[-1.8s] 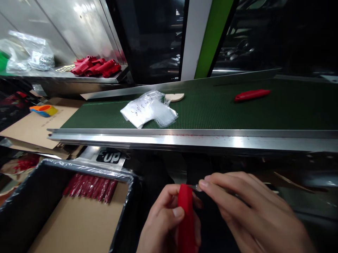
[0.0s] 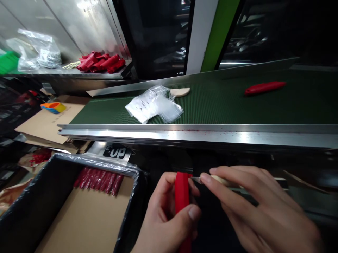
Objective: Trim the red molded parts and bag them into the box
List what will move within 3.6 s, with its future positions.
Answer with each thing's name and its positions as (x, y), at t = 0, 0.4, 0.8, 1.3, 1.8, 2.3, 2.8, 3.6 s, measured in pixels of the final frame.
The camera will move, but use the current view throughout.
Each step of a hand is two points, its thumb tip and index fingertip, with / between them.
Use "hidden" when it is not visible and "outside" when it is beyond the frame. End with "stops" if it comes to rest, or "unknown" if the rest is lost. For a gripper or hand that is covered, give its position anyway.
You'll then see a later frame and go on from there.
red molded plastic part: (183, 207) (184, 207) (182, 206) (183, 212) (184, 214) (176, 214) (183, 188) (204, 173)
trimming knife with cream handle: (232, 183) (242, 179) (229, 183) (230, 183) (232, 182) (256, 176) (260, 182) (266, 190)
left hand: (202, 204)/(192, 192) (203, 210)/(198, 200) (194, 204)/(200, 195) (190, 207)/(200, 203) (187, 203)/(198, 202) (176, 187)/(189, 195) (171, 165)/(174, 160) (183, 171)/(185, 168)
right hand: (228, 195)/(204, 181) (233, 187)/(212, 174) (228, 197)/(204, 185) (228, 193)/(207, 183) (224, 195)/(204, 188) (234, 181)/(222, 170) unknown

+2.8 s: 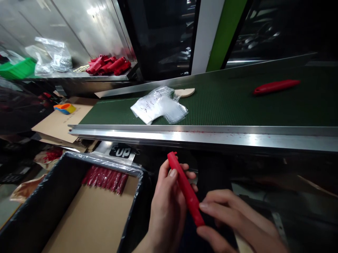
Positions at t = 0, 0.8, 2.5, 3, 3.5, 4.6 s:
red molded plastic part: (186, 190) (208, 175) (211, 110) stops
red molded plastic part: (276, 86) (276, 86) hidden hidden (171, 176) (171, 209)
trimming knife with cream handle: (270, 188) (276, 197) hidden hidden hidden (217, 188)
left hand: (175, 167)/(178, 162) (187, 173)/(189, 170) (196, 99)/(195, 98) unknown

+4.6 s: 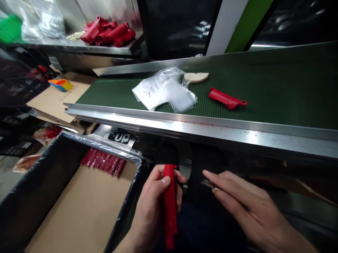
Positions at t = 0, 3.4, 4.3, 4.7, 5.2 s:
red molded plastic part: (170, 205) (208, 167) (193, 157) (193, 163) (175, 181)
trimming knife with cream handle: (224, 190) (269, 186) (257, 181) (258, 199) (243, 192)
left hand: (170, 175)/(177, 177) (170, 173)/(181, 160) (167, 156)/(171, 150) (172, 156)/(172, 149) (187, 165)/(184, 146)
right hand: (218, 194)/(204, 176) (248, 171)/(238, 159) (230, 170)/(220, 152) (224, 187)/(217, 173) (215, 200)/(218, 165)

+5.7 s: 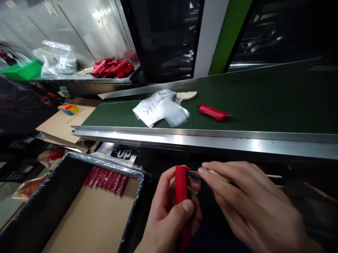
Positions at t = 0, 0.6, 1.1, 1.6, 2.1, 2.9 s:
red molded plastic part: (182, 204) (189, 214) (179, 210) (189, 218) (178, 227) (195, 240)
trimming knife with cream handle: (224, 177) (231, 160) (222, 186) (221, 164) (222, 179) (239, 170)
left hand: (192, 197)/(185, 169) (202, 225)/(197, 188) (183, 205)/(197, 180) (187, 229)/(203, 193) (169, 204)/(192, 207) (183, 228)/(222, 243)
right hand: (222, 186)/(200, 175) (231, 177)/(214, 160) (222, 198)/(200, 184) (228, 182)/(211, 167) (211, 195)/(195, 189) (233, 182)/(216, 172)

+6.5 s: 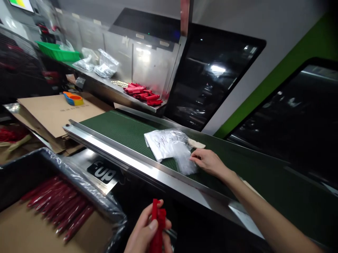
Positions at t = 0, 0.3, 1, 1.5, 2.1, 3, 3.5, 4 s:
red molded plastic part: hidden hidden (181, 251) (183, 251) (181, 249) (206, 248) (201, 252) outside
small clear plastic bag: (185, 160) (185, 160) (188, 161) (197, 224) (183, 245) outside (201, 239) (206, 247)
right hand: (190, 158)/(192, 157) (195, 148)/(196, 148) (199, 149)/(201, 149) (188, 248)/outside (188, 248)/(189, 251) (231, 246)/outside outside outside

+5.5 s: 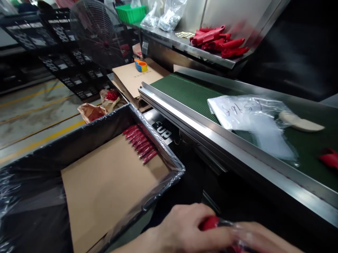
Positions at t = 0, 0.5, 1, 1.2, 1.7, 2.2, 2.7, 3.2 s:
red molded plastic part: (330, 159) (330, 159) outside outside (323, 228) (278, 217) (249, 212) (229, 212)
red molded plastic part: (218, 228) (154, 153) (168, 158) (179, 161) stops
small clear plastic bag: (227, 231) (154, 153) (168, 158) (179, 161) stops
left hand: (216, 243)/(231, 231) (162, 159)/(159, 157) unknown

